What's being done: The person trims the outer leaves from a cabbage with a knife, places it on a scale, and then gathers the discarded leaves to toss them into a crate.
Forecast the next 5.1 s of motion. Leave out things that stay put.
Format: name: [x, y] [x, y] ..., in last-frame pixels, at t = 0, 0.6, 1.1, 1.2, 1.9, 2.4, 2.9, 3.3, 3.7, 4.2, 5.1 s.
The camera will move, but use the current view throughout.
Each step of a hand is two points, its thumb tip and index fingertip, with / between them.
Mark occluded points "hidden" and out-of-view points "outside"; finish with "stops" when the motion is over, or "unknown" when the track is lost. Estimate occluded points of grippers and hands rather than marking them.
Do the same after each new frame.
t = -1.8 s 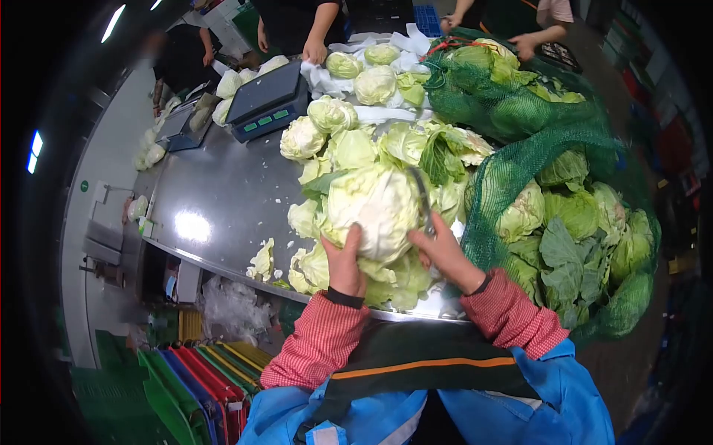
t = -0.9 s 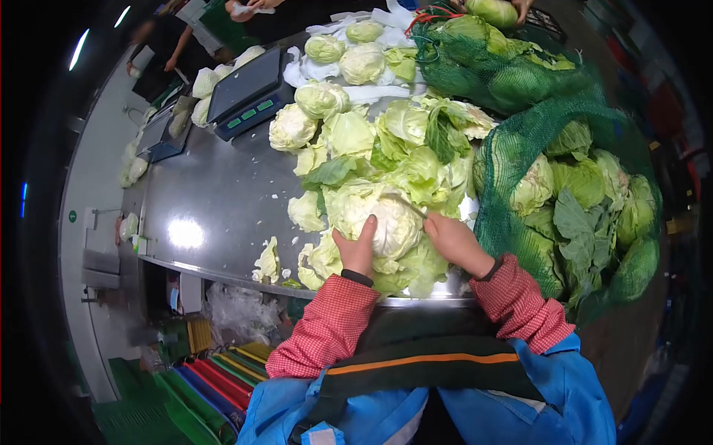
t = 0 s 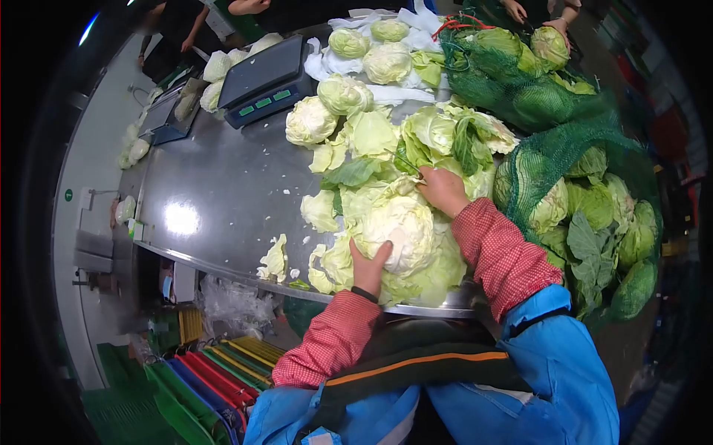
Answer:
curved knife: [410, 178] [442, 174] [470, 180] [450, 175] [498, 153] [458, 184] [442, 227] [441, 225] [432, 205] [414, 167] [401, 154]
pale cabbage head: [394, 234] [388, 212] [420, 211] [408, 221] [397, 223] [404, 205] [402, 230] [406, 228] [412, 234] [361, 214] [312, 208]
left hand: [388, 243]/[359, 233] [361, 227]/[362, 208] [341, 215]/[325, 187] [356, 203]/[354, 186] [349, 207]/[378, 197] [358, 220]/[374, 197] [391, 228]/[380, 217] [400, 225]/[378, 224] [406, 234]/[386, 218] [325, 216]/[360, 203] [324, 206]/[338, 184]
right hand: [422, 186]/[425, 178] [432, 210]/[438, 193] [473, 213]/[456, 195] [452, 216]/[442, 197] [481, 208]/[472, 190] [460, 217]/[457, 201] [457, 248]/[463, 247] [463, 245]/[467, 246] [454, 219]/[472, 207] [406, 203]/[410, 184] [388, 187]/[401, 181]

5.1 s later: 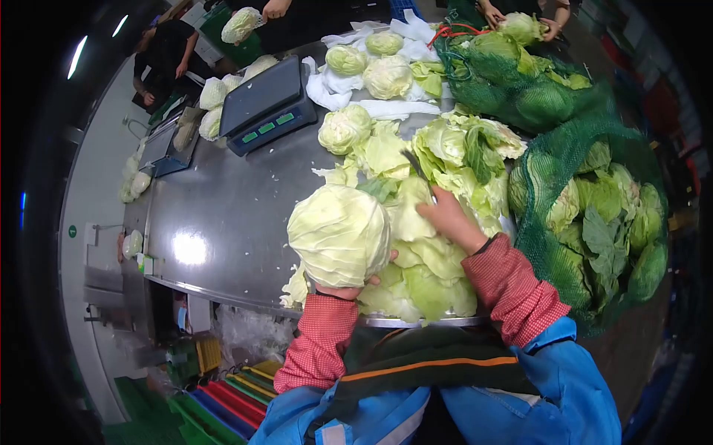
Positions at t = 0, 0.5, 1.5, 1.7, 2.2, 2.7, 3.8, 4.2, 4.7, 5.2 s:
curved knife: [419, 171] [413, 205] [373, 172] [374, 177] [405, 193] [429, 230] [638, 200] [624, 192] [636, 179] [512, 182]
pale cabbage head: [339, 236] [291, 180] [273, 112] [266, 94] [273, 83] stops
light green cabbage head: [602, 198] [602, 198] [602, 198] [602, 198] [602, 198] [602, 198] [602, 198] [602, 198] [622, 190] [488, 196]
left hand: [357, 234]/[364, 209] [277, 183]/[281, 183] [260, 112]/[257, 124] [259, 89]/[251, 120] [298, 209]/[280, 204] [315, 284]/[288, 274] [585, 204]/[587, 184] [601, 176]/[579, 171] [607, 156]/[620, 176] [443, 184]/[465, 168]
right hand: [410, 206]/[421, 197] [415, 236]/[427, 218] [377, 193]/[383, 191] [378, 196]/[383, 193] [403, 218]/[405, 213] [430, 257]/[433, 250] [629, 216]/[625, 219] [620, 197]/[611, 212] [631, 196]/[640, 187] [512, 225]/[515, 178]

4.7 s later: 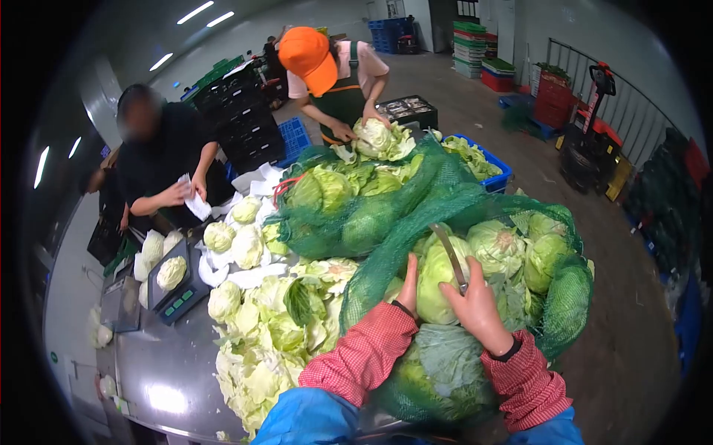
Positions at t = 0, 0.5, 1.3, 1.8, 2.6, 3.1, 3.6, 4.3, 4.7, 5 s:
curved knife: [452, 257] [271, 346] [289, 369] [305, 340] [301, 332] [283, 322] [258, 315] [244, 346] [292, 319] [259, 342]
light green cabbage head: [441, 278] [266, 358] [265, 367] [278, 350] [280, 348] [279, 349] [264, 369] [227, 375] [246, 377] [220, 365]
left hand: [411, 253]/[449, 256] [237, 355]/[264, 335] [251, 356]/[237, 344] [280, 333]/[258, 322] [265, 319]/[264, 311] [269, 331]/[259, 316] [244, 361]/[236, 350] [224, 384]/[217, 368] [229, 389]/[231, 374] [205, 387]/[217, 369]
right hand: [444, 284]/[469, 259] [276, 378]/[280, 339] [301, 387]/[300, 376] [321, 358]/[320, 351] [319, 349]/[318, 345] [288, 330]/[293, 318] [269, 337]/[278, 328] [242, 365]/[248, 337] [301, 340]/[302, 330] [256, 361]/[273, 341]

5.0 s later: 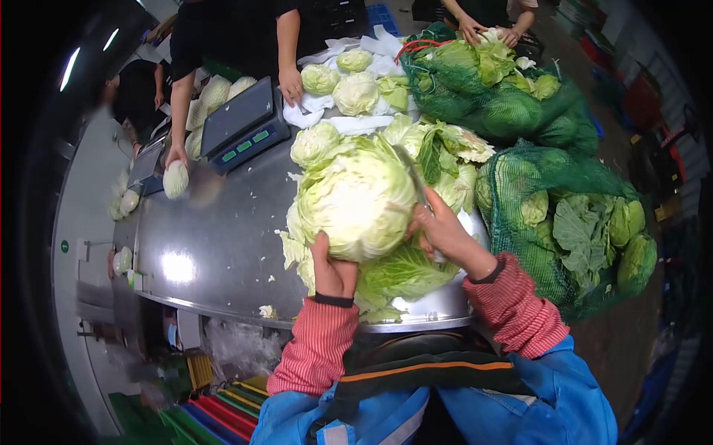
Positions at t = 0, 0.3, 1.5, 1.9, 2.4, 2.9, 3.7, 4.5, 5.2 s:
curved knife: [417, 181] [404, 183] [410, 195] [425, 199] [418, 209] [423, 200] [430, 187] [417, 185] [385, 228]
light green cabbage head: [356, 202] [368, 227] [372, 239] [347, 227] [361, 231] [368, 241] [352, 218] [363, 242] [358, 238]
left hand: [316, 236]/[326, 214] [349, 236]/[325, 203] [348, 245]/[328, 220] [307, 240]/[320, 223] [332, 233]/[319, 222] [342, 248]/[323, 229] [313, 235]/[337, 213] [323, 234]/[332, 213] [339, 231]/[312, 223]
right hand: [418, 202]/[422, 186] [406, 223]/[415, 193] [414, 239]/[421, 206] [416, 220]/[434, 210] [427, 225]/[436, 225] [409, 198]/[420, 190] [428, 224]/[437, 200] [408, 214]/[406, 203] [415, 243]/[418, 241]

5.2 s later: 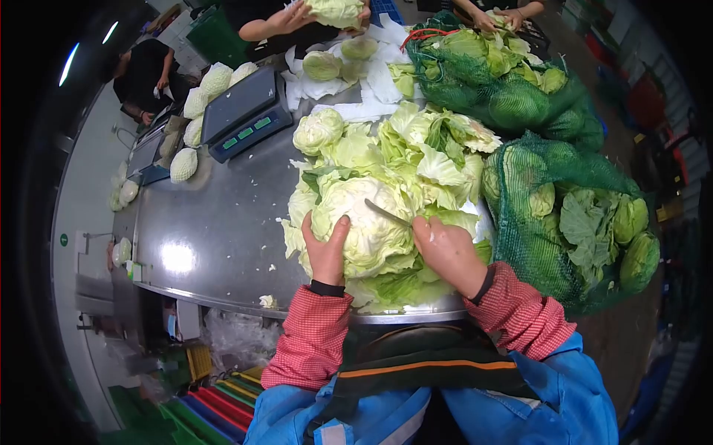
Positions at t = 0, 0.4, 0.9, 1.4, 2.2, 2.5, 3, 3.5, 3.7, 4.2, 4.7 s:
curved knife: [391, 216] [404, 187] [426, 171] [460, 145] [456, 152] [436, 158] [431, 156] [428, 155] [398, 127] [327, 106] [351, 127]
light green cabbage head: [363, 226] [363, 228] [367, 219] [403, 193] [421, 207] [390, 208] [370, 175] [326, 186] [351, 185] [280, 152] [253, 129]
left hand: [344, 219]/[315, 211] [347, 222]/[314, 214] [328, 228]/[329, 206] [316, 201]/[305, 164] [350, 209]/[334, 173] [348, 188]/[367, 180] [296, 194]/[295, 167] [286, 205]/[316, 184] [294, 191]/[321, 177] [261, 170]/[282, 160] [244, 134]/[252, 135]
right hand: [422, 232]/[426, 231] [411, 201]/[422, 196] [433, 195]/[442, 181] [462, 168]/[443, 160] [455, 179]/[435, 177] [431, 175]/[423, 186] [419, 181]/[413, 168] [417, 195]/[426, 168] [401, 160]/[391, 162] [329, 120]/[333, 128] [349, 151]/[353, 154]

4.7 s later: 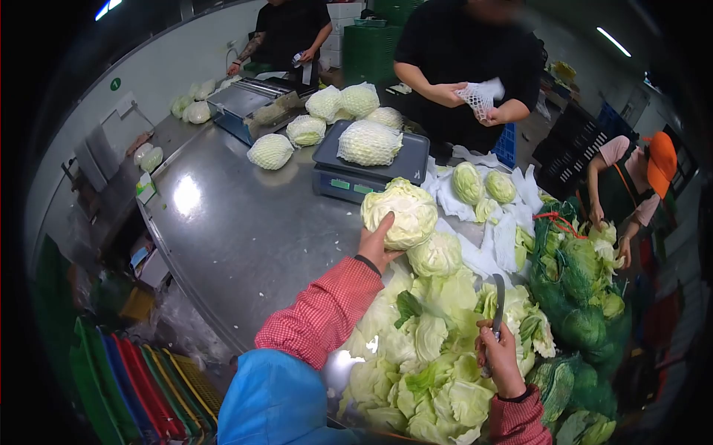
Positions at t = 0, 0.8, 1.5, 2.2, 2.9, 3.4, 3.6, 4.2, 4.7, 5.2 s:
curved knife: [498, 306] [505, 310] [607, 434] [600, 403] [602, 407] [620, 439] [576, 427] [523, 391] [519, 368] hidden
light green cabbage head: [399, 215] [492, 90] stops
leafy green cabbage head: hidden hidden [600, 428] [585, 399] [591, 406] [609, 426] [573, 420] [495, 385] [515, 376] [505, 363]
left hand: [390, 216]/[387, 213] [426, 174]/[416, 185] [578, 437]/[576, 434] [597, 377]/[587, 366] [606, 394]/[585, 390] [617, 424]/[616, 391] [586, 426]/[581, 380] [494, 387]/[476, 340] [517, 378]/[512, 334] [515, 367]/[512, 321]
right hand: [485, 327]/[481, 326] [486, 335]/[484, 334] [594, 442]/[593, 441] [597, 408]/[581, 417] [599, 409]/[590, 414] outside/[612, 444] outside/[570, 430] [516, 414]/[524, 401] [516, 396]/[520, 384] [510, 383]/[514, 372]

